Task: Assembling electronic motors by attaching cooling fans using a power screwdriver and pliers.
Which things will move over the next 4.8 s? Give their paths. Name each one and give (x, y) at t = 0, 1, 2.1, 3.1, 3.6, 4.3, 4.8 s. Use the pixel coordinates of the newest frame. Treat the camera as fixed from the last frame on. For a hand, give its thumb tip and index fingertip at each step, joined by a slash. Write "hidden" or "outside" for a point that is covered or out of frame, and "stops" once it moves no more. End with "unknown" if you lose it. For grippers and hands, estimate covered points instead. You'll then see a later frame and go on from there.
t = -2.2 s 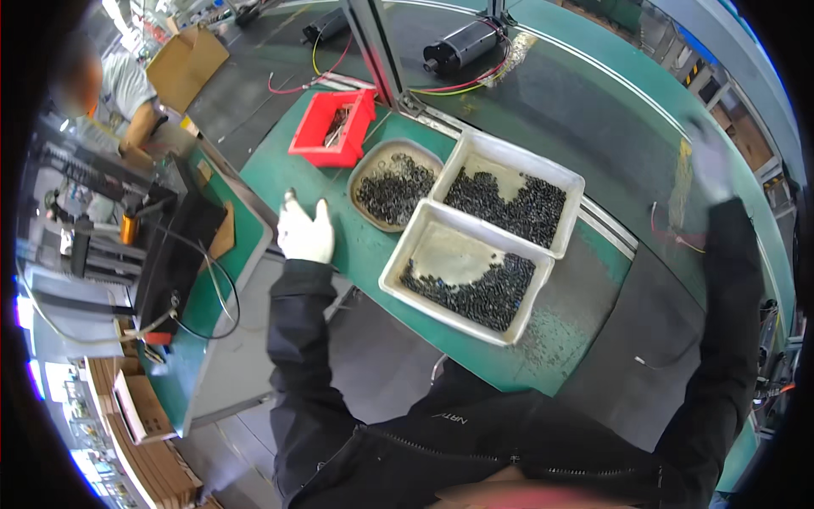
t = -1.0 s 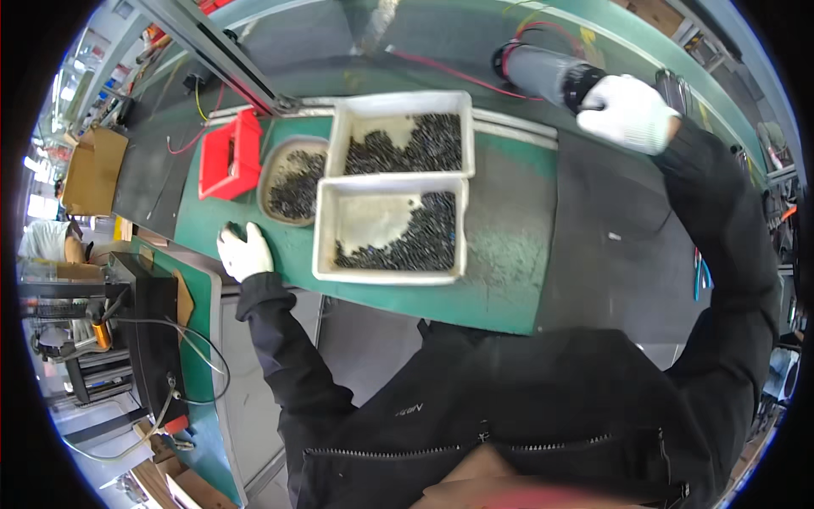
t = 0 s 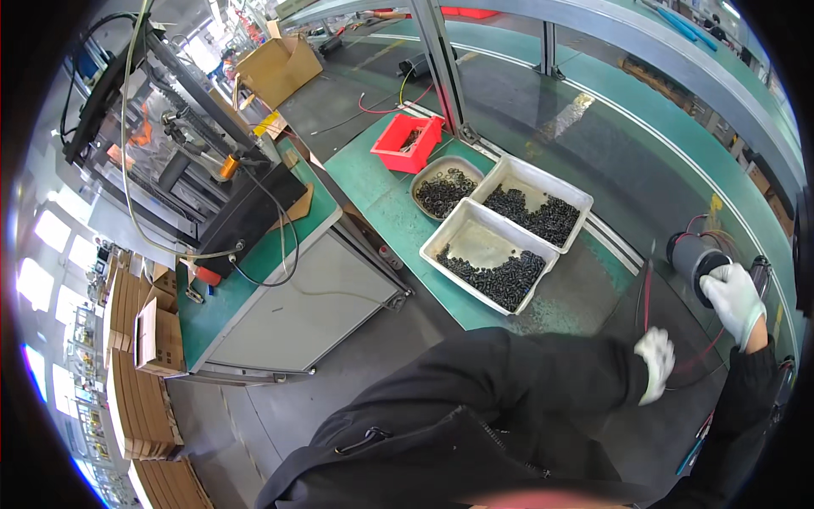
grey cylindrical motor with fan and wires: (697, 261) (674, 331) (674, 331) (674, 331) (662, 337) (663, 333) (671, 318)
grey and black power screwdriver: hidden hidden (707, 457) (692, 419) (700, 384) (698, 373) (701, 408)
left hand: (657, 387)/(658, 365) (493, 182)/(498, 167) (607, 311)/(618, 308) (638, 373)/(632, 391) (628, 355)/(641, 367) (636, 350)/(641, 369) (591, 322)/(584, 316)

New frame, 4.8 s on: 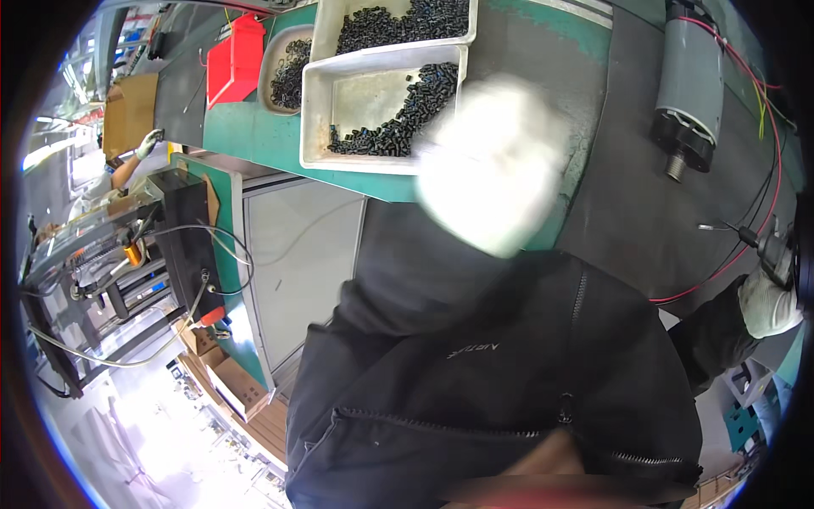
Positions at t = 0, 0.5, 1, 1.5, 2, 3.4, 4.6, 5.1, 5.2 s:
grey cylindrical motor with fan and wires: (689, 89) (689, 89) (689, 89) (689, 89) (689, 89) (675, 107) (683, 84) stops
grey and black power screwdriver: (769, 224) (769, 244) (769, 259) (770, 255) (797, 282) (764, 177) hidden hidden hidden
left hand: (555, 128)/(540, 122) (388, 79)/(372, 77) (391, 88)/(385, 81) (414, 97)/(410, 84) (651, 157)/(668, 170) (677, 167)/(672, 188) (277, 66)/(268, 65) (259, 75)/(254, 72) (259, 77)/(250, 72)

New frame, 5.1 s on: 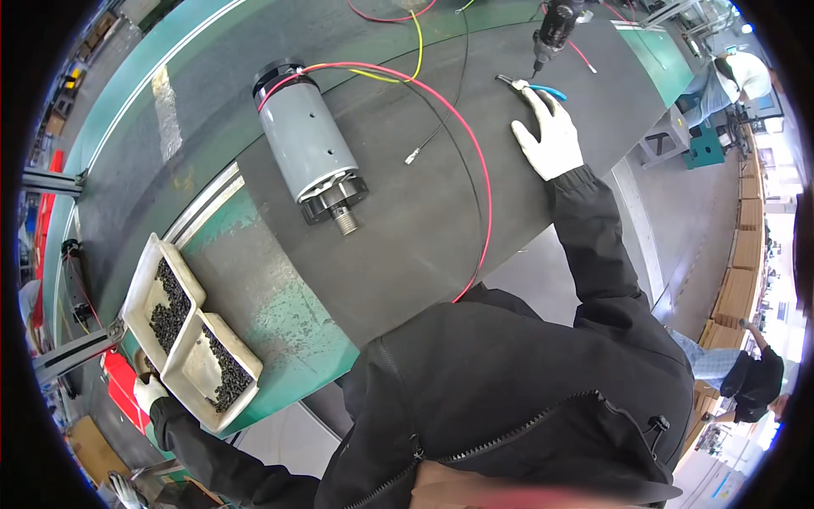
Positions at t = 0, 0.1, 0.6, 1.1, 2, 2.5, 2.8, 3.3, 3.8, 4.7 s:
grey cylindrical motor with fan and wires: (308, 143) (308, 143) (308, 143) (308, 143) (308, 143) (308, 143) (308, 143) (308, 143) (320, 159) (369, 196)
blue-handled pliers: (529, 88) (525, 93) (514, 92) (473, 62) (505, 53) (494, 49) (521, 54) (371, 273) (407, 90) (483, 176)
left hand: (147, 377)/(142, 376) (148, 377)/(140, 378) (151, 376)/(144, 377) (137, 382)/(138, 381) (148, 370)/(144, 351) (158, 355)/(153, 339) (140, 361)/(129, 348) (273, 314)/(240, 302) (243, 137)/(239, 126) (442, 300)/(307, 192)
right hand: (516, 127)/(528, 89) (519, 123)/(532, 87) (527, 107)/(535, 86) (488, 76)/(478, 62) (502, 64)/(493, 49) (505, 69)/(499, 52) (498, 76)/(489, 51) (380, 230)/(287, 188) (406, 83)/(376, 56) (588, 139)/(458, 92)

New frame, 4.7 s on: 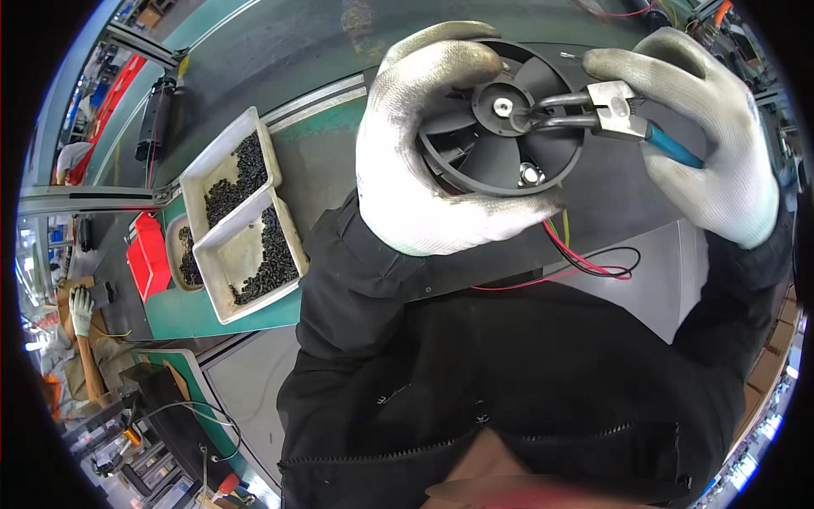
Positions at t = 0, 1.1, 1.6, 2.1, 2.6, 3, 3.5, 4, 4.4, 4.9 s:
grey cylindrical motor with fan and wires: (502, 121) (507, 165) (497, 183) (497, 142) (520, 206) (487, 53) (479, 1) outside stops
grey cylindrical motor with fan and wires: (155, 120) (155, 120) (155, 120) (155, 120) (155, 120) (155, 120) (155, 120) (186, 78) (216, 66) (337, 61)
blue-handled pliers: (617, 112) (608, 69) (609, 127) stops
left hand: (550, 217)/(492, 62) (535, 241)/(483, 114) (535, 270)/(510, 162) (549, 222)/(521, 115) (549, 284)/(541, 118) (532, 257)/(541, 188) (514, 249)/(509, 239) (540, 259)/(535, 249) (498, 246)/(502, 221) (501, 96)/(476, 86)
right hand: (687, 129)/(607, 55) (601, 81)/(599, 49) (609, 149)/(613, 115) (609, 149)/(614, 106) (479, 251)/(499, 120) (481, 38)/(477, 18) outside (169, 109)/(179, 114) (214, 41)/(239, 35) (391, 47)/(428, 52)

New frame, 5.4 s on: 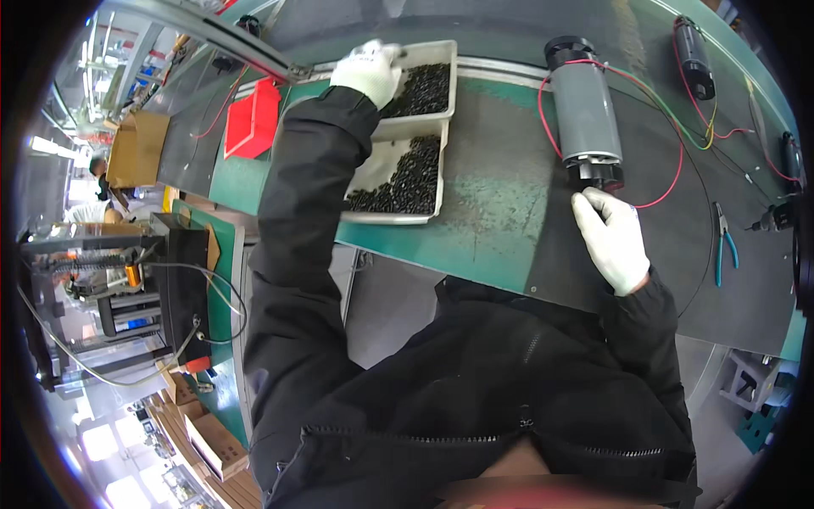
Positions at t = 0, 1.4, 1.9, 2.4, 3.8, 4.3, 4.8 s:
grey cylindrical motor with fan and wires: (585, 115) (609, 139) (609, 139) (609, 139) (585, 153) (588, 126) (602, 123)
grey and black power screwdriver: (781, 218) (753, 240) (726, 236) (711, 243) (685, 194) (743, 201) (736, 221)
left hand: (404, 68)/(403, 58) (610, 182)/(637, 192) (618, 204)/(616, 215) (625, 226)/(617, 254) (566, 188)/(598, 200) (577, 182)/(602, 212) (454, 162)/(451, 151)
right hand: (585, 201)/(587, 210) (785, 259)/(790, 212) (765, 248)/(760, 197) (763, 233)/(748, 182) (726, 174)/(709, 134) (741, 183)/(754, 172) (758, 206)/(760, 189)

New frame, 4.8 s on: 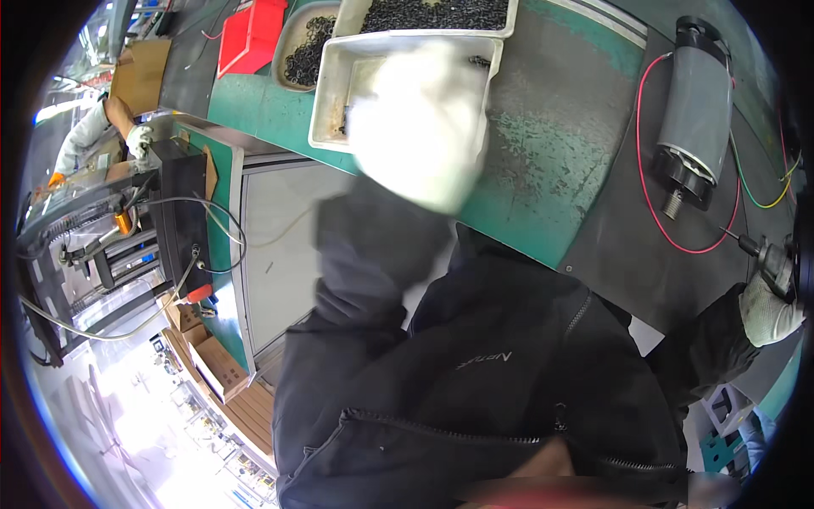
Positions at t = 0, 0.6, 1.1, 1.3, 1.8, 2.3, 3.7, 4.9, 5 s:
grey cylindrical motor with fan and wires: (694, 112) (694, 112) (694, 112) (694, 112) (686, 144) (690, 147) (699, 121) stops
grey and black power screwdriver: (776, 265) (780, 277) (783, 330) (776, 327) (774, 266) (763, 252) hidden hidden hidden
blue-handled pliers: (765, 259) (765, 259) (765, 259) (765, 259) (765, 259) (765, 259) (765, 259) (794, 317) (780, 330)
left hand: (506, 105)/(502, 89) (425, 72)/(419, 62) (669, 222)/(698, 212) (679, 224)/(702, 227) (660, 186)/(674, 206) (674, 207)/(675, 219) (307, 34)/(294, 34) (289, 8)/(300, 1) (512, 64)/(500, 31)

